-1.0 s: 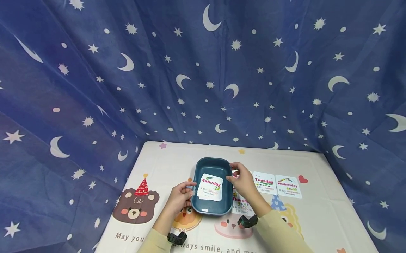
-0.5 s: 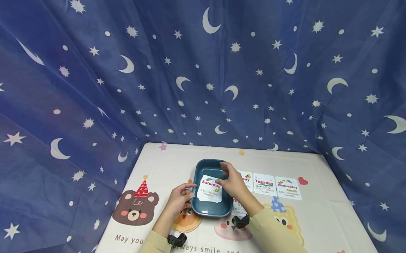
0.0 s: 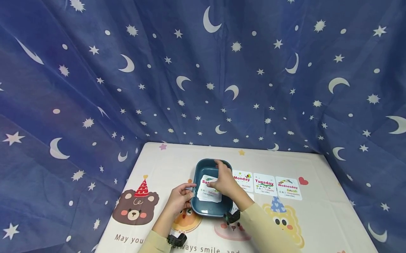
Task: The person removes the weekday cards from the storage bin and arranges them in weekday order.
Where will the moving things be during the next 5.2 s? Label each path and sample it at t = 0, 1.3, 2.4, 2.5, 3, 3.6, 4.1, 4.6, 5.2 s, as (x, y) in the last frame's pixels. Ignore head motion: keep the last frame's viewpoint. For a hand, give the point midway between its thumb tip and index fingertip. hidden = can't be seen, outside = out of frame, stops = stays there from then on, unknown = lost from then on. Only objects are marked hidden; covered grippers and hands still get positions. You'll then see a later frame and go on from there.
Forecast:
right hand: (210, 171) (208, 184) (210, 186) (209, 186) (208, 184) (207, 180) (206, 178) (207, 178) (210, 176)

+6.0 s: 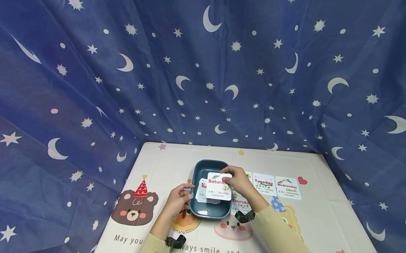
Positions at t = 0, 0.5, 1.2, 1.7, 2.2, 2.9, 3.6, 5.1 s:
Saturday flashcard: (219, 186) (229, 186) (242, 193) (256, 199) (269, 207) (287, 212) (295, 214) (294, 213)
right hand: (220, 176) (231, 176) (244, 183) (257, 189) (269, 195) (286, 200) (293, 203) (297, 202)

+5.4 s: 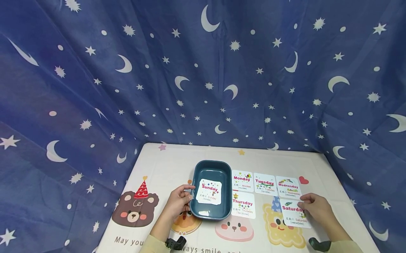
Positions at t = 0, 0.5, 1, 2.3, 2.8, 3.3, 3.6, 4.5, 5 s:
right hand: (299, 201) (298, 196) (286, 190) (245, 177) (233, 178) (221, 180) (216, 180) (205, 186) (208, 190)

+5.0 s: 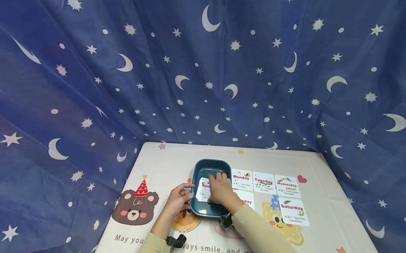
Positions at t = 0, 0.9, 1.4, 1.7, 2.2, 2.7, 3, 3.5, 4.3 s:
Sunday flashcard: (208, 190) (208, 190) (207, 190) (207, 190) (207, 190) (207, 192) (206, 192) (207, 189) (221, 192)
right hand: (208, 188) (209, 190) (209, 189) (207, 189) (208, 185) (207, 184) (207, 184) (210, 179) (225, 182)

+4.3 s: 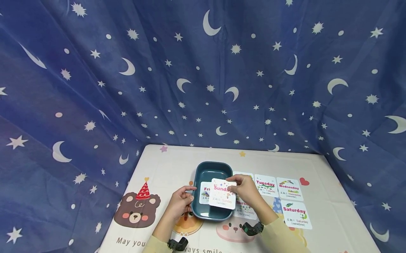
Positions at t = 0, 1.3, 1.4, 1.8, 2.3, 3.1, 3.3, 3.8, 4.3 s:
Sunday flashcard: (223, 194) (246, 216) (246, 219) (246, 227) (246, 234) stops
right hand: (226, 185) (248, 207) (249, 209) (248, 217) (248, 223) (249, 223) (250, 223) (253, 219) (254, 213)

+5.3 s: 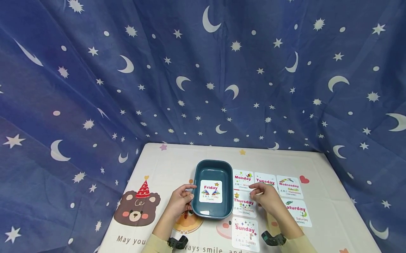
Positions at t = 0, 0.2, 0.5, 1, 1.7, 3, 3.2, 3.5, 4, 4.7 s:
right hand: (250, 192) (247, 188) (241, 183) (232, 176) (218, 172) (207, 181) (206, 183) (206, 184) (205, 187) (209, 190)

